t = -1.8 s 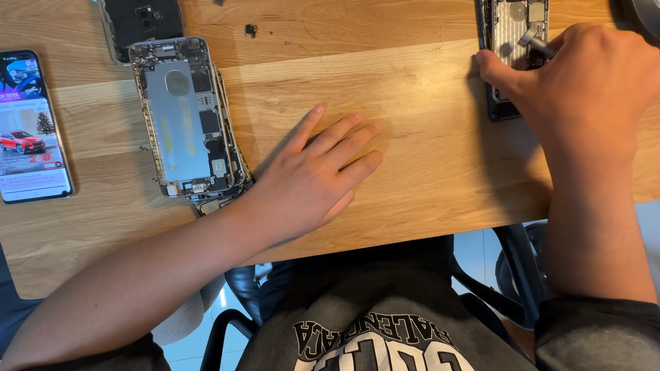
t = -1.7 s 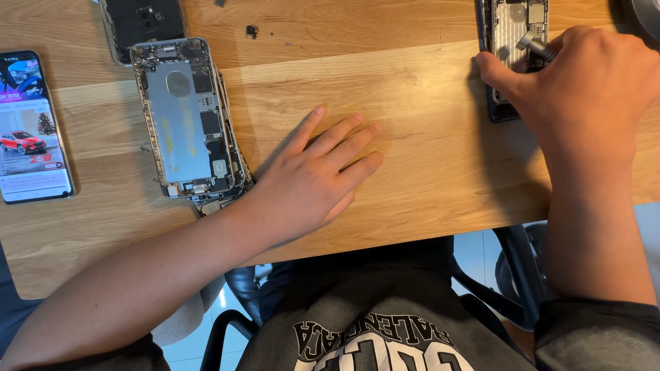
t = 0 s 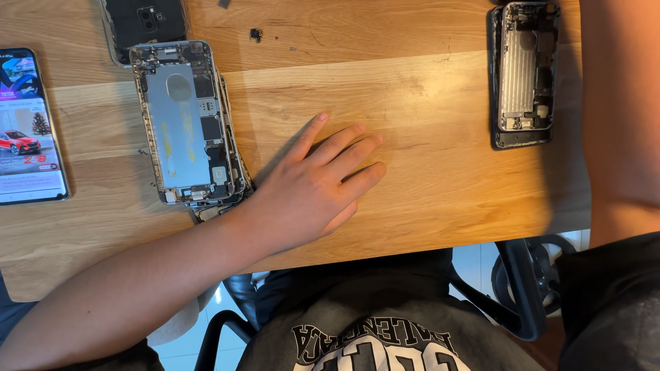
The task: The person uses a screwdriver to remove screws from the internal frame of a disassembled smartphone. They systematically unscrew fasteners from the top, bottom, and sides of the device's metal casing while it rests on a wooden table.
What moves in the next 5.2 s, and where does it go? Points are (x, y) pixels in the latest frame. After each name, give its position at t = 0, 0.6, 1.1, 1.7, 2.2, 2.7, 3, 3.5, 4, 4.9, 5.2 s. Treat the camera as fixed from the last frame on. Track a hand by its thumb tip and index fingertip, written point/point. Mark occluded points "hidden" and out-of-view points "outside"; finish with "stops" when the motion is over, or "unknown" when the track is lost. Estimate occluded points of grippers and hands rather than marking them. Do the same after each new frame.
gray precision screwdriver: hidden hidden hidden (545, 56) (544, 130) (548, 140) (547, 151) (532, 164) (504, 203) (530, 175) (482, 116)
open silver phone casing with yellow glue marks: (183, 122) (183, 122) (183, 122) (184, 124) (175, 114) (160, 110) (224, 134) (354, 134) (353, 137) (353, 137) (358, 145)
left hand: (352, 195)/(376, 169) (352, 192)/(374, 165) (352, 196)/(376, 166) (225, 139)/(151, 84) (214, 129)/(148, 74) (212, 128)/(127, 72) (279, 171)/(204, 92) (377, 172)/(343, 110) (418, 196)/(385, 140) (373, 222)/(394, 210) (325, 199)/(359, 187)

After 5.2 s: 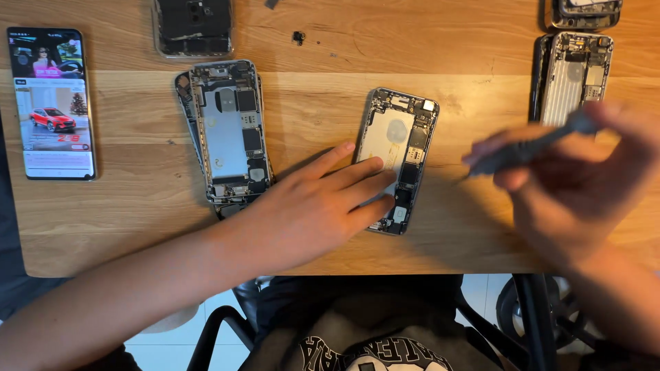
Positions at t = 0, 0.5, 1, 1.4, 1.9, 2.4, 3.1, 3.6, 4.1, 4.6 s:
gray precision screwdriver: (534, 147) (455, 77) (447, 91) (441, 94) (439, 96) (430, 90) (431, 81) (435, 69) (443, 72) (437, 77)
open silver phone casing with yellow glue marks: (392, 161) (406, 166) (401, 162) (400, 162) (400, 163) (399, 162) (400, 163) (403, 158) stops
left hand: (349, 212)/(387, 203) (394, 236)/(411, 203) (391, 237)/(409, 199) (392, 231)/(406, 198) (390, 233)/(406, 199) (389, 228)/(407, 196) (384, 233)/(410, 198) (386, 228)/(417, 193) (382, 224)/(392, 188) (379, 191)/(376, 179)
right hand: (515, 172)/(601, 112) (433, 99)/(497, 37) (438, 93)/(480, 70) (435, 97)/(470, 74) (437, 96)/(462, 80) (435, 88)/(457, 71) (413, 97)/(457, 56) (439, 73)/(454, 46) (428, 87)/(471, 49) (450, 80)/(462, 56)

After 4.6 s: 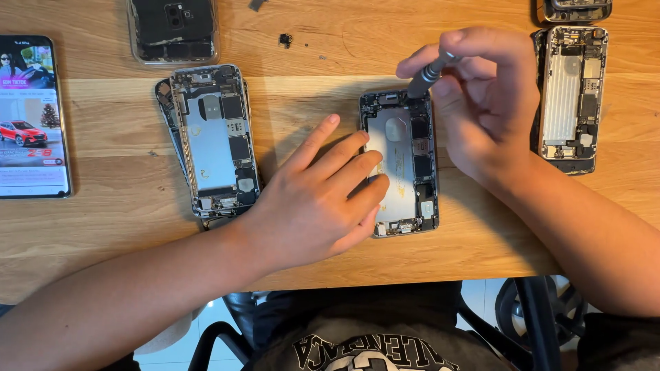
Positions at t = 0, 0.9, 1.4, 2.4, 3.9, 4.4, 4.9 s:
gray precision screwdriver: (430, 73) (451, 89) (466, 72) (401, 57) (403, 71) (396, 81) (398, 83)
left hand: (373, 197)/(369, 185) (395, 194)/(389, 168) (391, 168)/(382, 172) (350, 181)/(363, 162) stops
right hand: (443, 76)/(456, 49) (445, 111)/(496, 28) (451, 95)/(511, 21) (384, 69)/(426, 33) (405, 73)/(430, 47) (387, 98)/(418, 56) (383, 101)/(423, 63)

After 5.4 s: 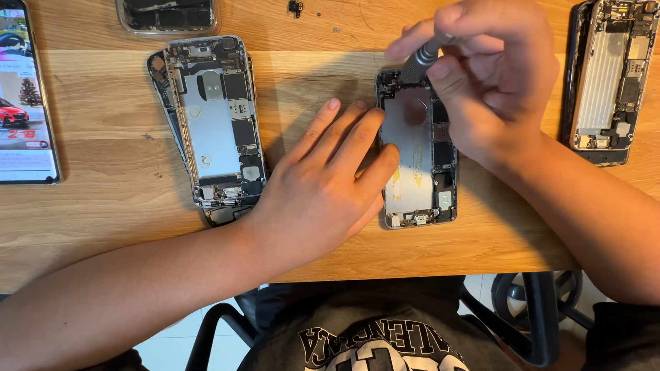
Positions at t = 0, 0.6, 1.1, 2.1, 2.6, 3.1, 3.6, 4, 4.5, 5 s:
gray precision screwdriver: (425, 55) (431, 50) (428, 49) (428, 55) (426, 49) (425, 55) (425, 55) (450, 44) (473, 85) (431, 51)
left hand: (370, 176)/(381, 152) (371, 172)/(382, 152) (371, 171)/(380, 153) (371, 175)/(380, 154) (375, 177)/(381, 153) (375, 179)/(380, 153) (375, 175)/(380, 153) (373, 173)/(379, 153) (412, 148)/(391, 142) (406, 149)/(401, 168)
right hand: (445, 51)/(459, 27) (433, 57)/(466, 21) (413, 72)/(458, 23) (416, 73)/(454, 24) (422, 67)/(453, 27) (415, 72)/(457, 32) (433, 66)/(451, 38) (447, 50)/(494, 11) (466, 109)/(534, 39) (424, 56)/(469, 15)

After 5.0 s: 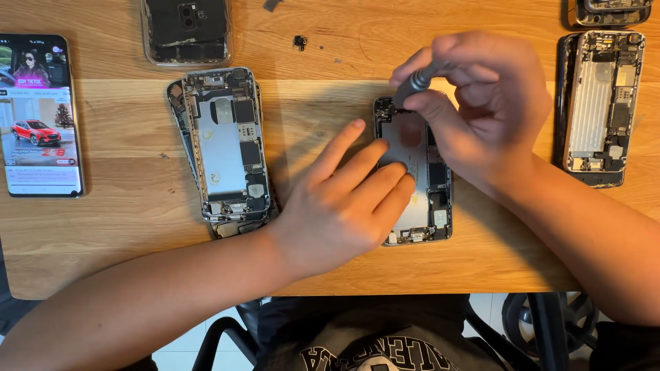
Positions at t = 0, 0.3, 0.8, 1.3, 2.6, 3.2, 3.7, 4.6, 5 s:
gray precision screwdriver: (419, 80) (415, 86) (409, 95) (407, 86) (405, 84) (460, 98) (457, 112) (409, 55) (402, 76)
left hand: (398, 169)/(394, 186) (414, 185)/(391, 182) (377, 183)/(372, 186) (378, 193)/(377, 184) (374, 203)/(374, 187) (396, 191)/(386, 165) (391, 177)/(383, 181) (365, 192)/(372, 177) (363, 189)/(368, 175)
right hand: (414, 85)/(450, 51) (413, 90)/(439, 63) (392, 108)/(432, 71) (422, 89)/(432, 69) (396, 102)/(429, 66) (443, 117)/(503, 51) (444, 131)/(503, 64) (399, 72)/(445, 31) (395, 90)/(429, 50)

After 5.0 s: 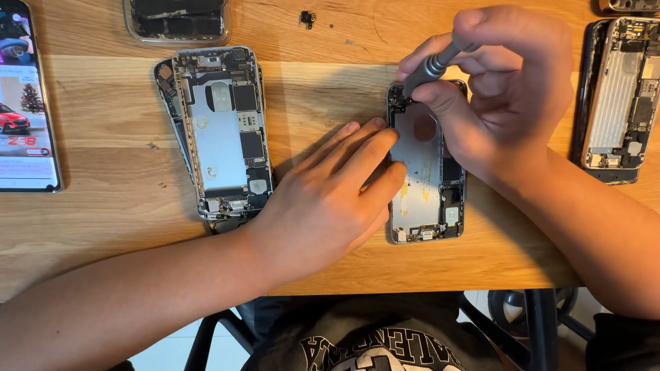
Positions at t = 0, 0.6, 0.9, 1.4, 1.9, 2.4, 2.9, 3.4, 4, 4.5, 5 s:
gray precision screwdriver: (434, 66) (436, 73) (463, 54) (530, 33) (527, 61) (522, 69) (514, 83) (521, 70) (522, 69) (510, 72) (546, 54)
right hand: (421, 81)/(474, 38) (425, 85)/(479, 43) (451, 82)/(523, 8) (497, 45)/(532, 37) (509, 61)/(589, 38) (500, 72)/(578, 49) (526, 78)/(574, 62) (498, 85)/(578, 46) (501, 84)/(575, 46) (525, 86)/(555, 49) (529, 71)/(621, 18)

